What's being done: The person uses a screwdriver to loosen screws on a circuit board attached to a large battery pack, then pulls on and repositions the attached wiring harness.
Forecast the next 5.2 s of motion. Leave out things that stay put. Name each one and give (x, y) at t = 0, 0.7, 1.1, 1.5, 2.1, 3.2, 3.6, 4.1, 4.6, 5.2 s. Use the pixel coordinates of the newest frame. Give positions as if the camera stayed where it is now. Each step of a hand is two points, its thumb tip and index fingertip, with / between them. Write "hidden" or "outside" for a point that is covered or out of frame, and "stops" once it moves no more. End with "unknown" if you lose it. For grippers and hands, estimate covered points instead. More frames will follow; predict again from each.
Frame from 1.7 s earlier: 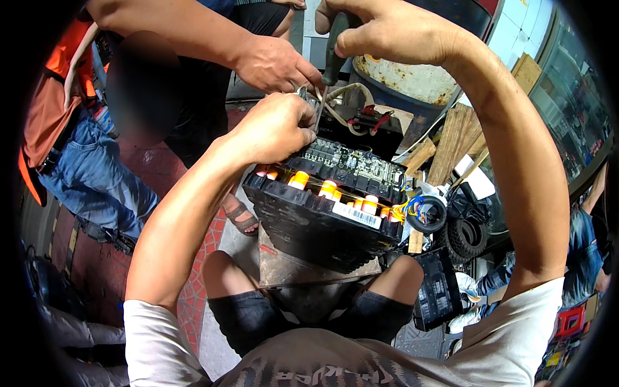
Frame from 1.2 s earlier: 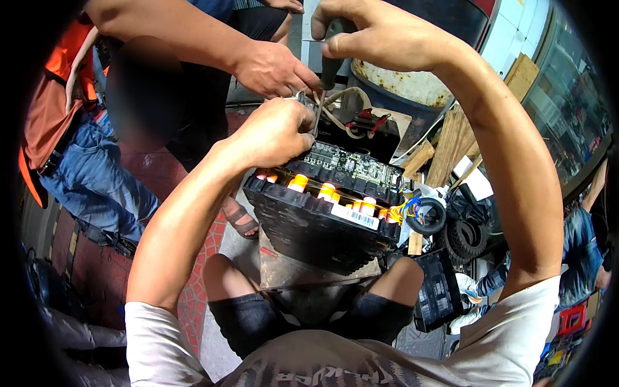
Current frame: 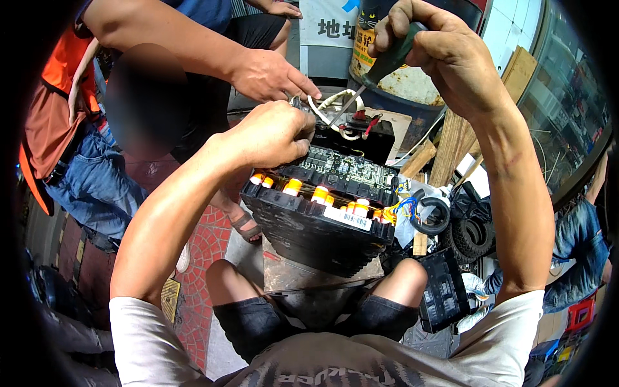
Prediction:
green-handled screwdriver: (373, 77) (378, 86) (341, 94) (334, 90) (318, 87) (310, 82) (311, 82) (313, 83) (318, 82) (339, 88)
right hand: (417, 54)/(404, 29) (421, 62)/(406, 40) (360, 68)/(343, 58) (341, 49)/(328, 47) (313, 52)/(305, 48) (293, 47)/(304, 41) (288, 45)/(305, 35) (297, 51)/(301, 46) (304, 45)/(297, 47) (330, 50)/(348, 48)

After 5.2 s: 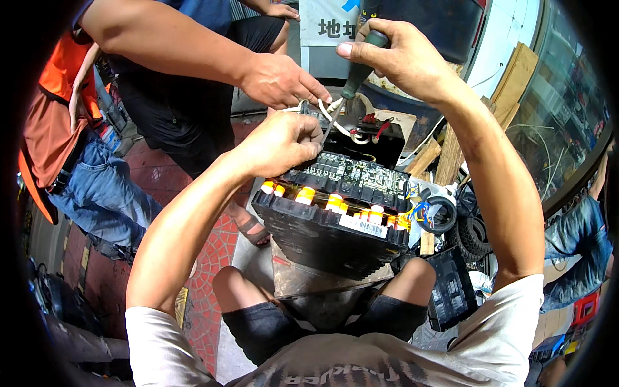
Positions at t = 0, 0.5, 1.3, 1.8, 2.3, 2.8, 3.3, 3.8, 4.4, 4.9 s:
green-handled screwdriver: (349, 91) (391, 67) (376, 235) (365, 287) (341, 296) (338, 290) (346, 283) (339, 284) (343, 280) (345, 281)
left hand: (315, 149)/(310, 148) (274, 163)/(264, 161) (311, 282)/(317, 289) (308, 275)/(306, 278) (320, 281)/(322, 287) (310, 266)/(312, 281) (319, 272)/(314, 282) (319, 273)/(315, 287) (314, 265)/(313, 283) (320, 278)/(308, 284)
right hand: (340, 53)/(357, 50) outside/(427, 10) (326, 290)/(324, 278) (340, 289)/(343, 283) (324, 298)/(330, 285) (320, 287)/(326, 275) (325, 282)/(330, 279) (322, 285)/(332, 283) (323, 284)/(326, 281) (322, 289)/(327, 284)

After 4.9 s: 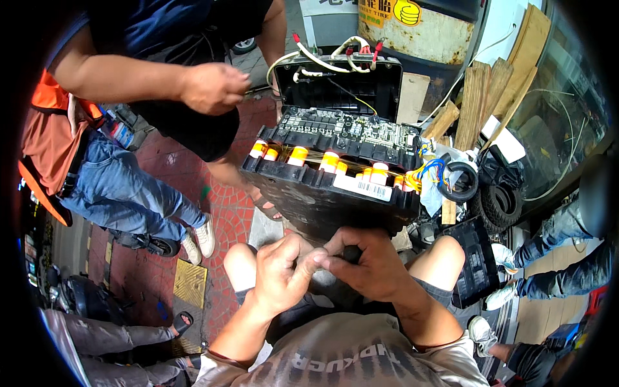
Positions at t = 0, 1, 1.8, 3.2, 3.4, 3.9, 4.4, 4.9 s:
green-handled screwdriver: (351, 254) (341, 255) (343, 256) (450, 277) (472, 275) (490, 264) (511, 249) (541, 214)
left hand: (322, 251)/(311, 259) (315, 243)/(318, 262) (318, 254)/(321, 261) (232, 233)/(234, 235) (244, 228)/(248, 224) (219, 214)/(223, 203) (212, 164)/(217, 151) (247, 98)/(249, 92)
right hand: (326, 264)/(332, 258) (324, 260)/(330, 257) (319, 257)/(332, 256) (478, 248)/(459, 226) (521, 228)/(500, 216) (545, 212)/(518, 202) (558, 202)/(530, 192) (591, 171)/(569, 166)

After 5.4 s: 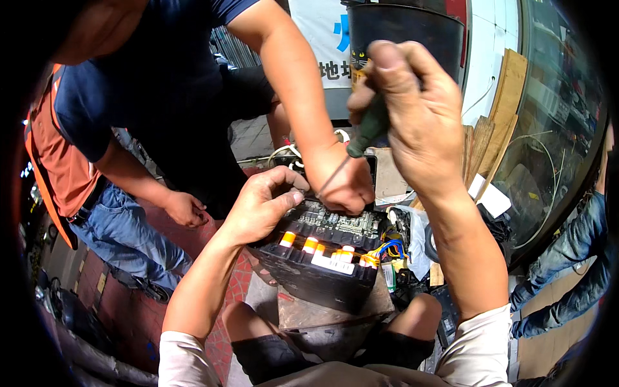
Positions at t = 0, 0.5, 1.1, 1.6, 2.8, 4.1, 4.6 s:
green-handled screwdriver: (359, 145) (321, 141) (292, 143) (295, 147) (293, 144) (290, 151) (286, 147)
right hand: (385, 49)/(368, 72) (312, 52)/(323, 80) (257, 99)/(279, 89) (262, 120)/(278, 109) (275, 120)/(287, 112) (293, 125)/(278, 117) (282, 123)/(277, 111)

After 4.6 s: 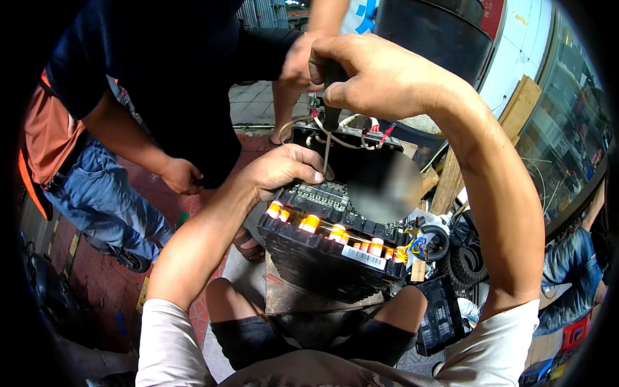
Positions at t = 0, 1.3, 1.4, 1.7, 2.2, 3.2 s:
right hand: (334, 95)/(326, 80) (322, 101)/(327, 82) (322, 103)/(325, 84) (325, 101)/(325, 86) (329, 94)/(339, 75) (323, 96)/(329, 73)

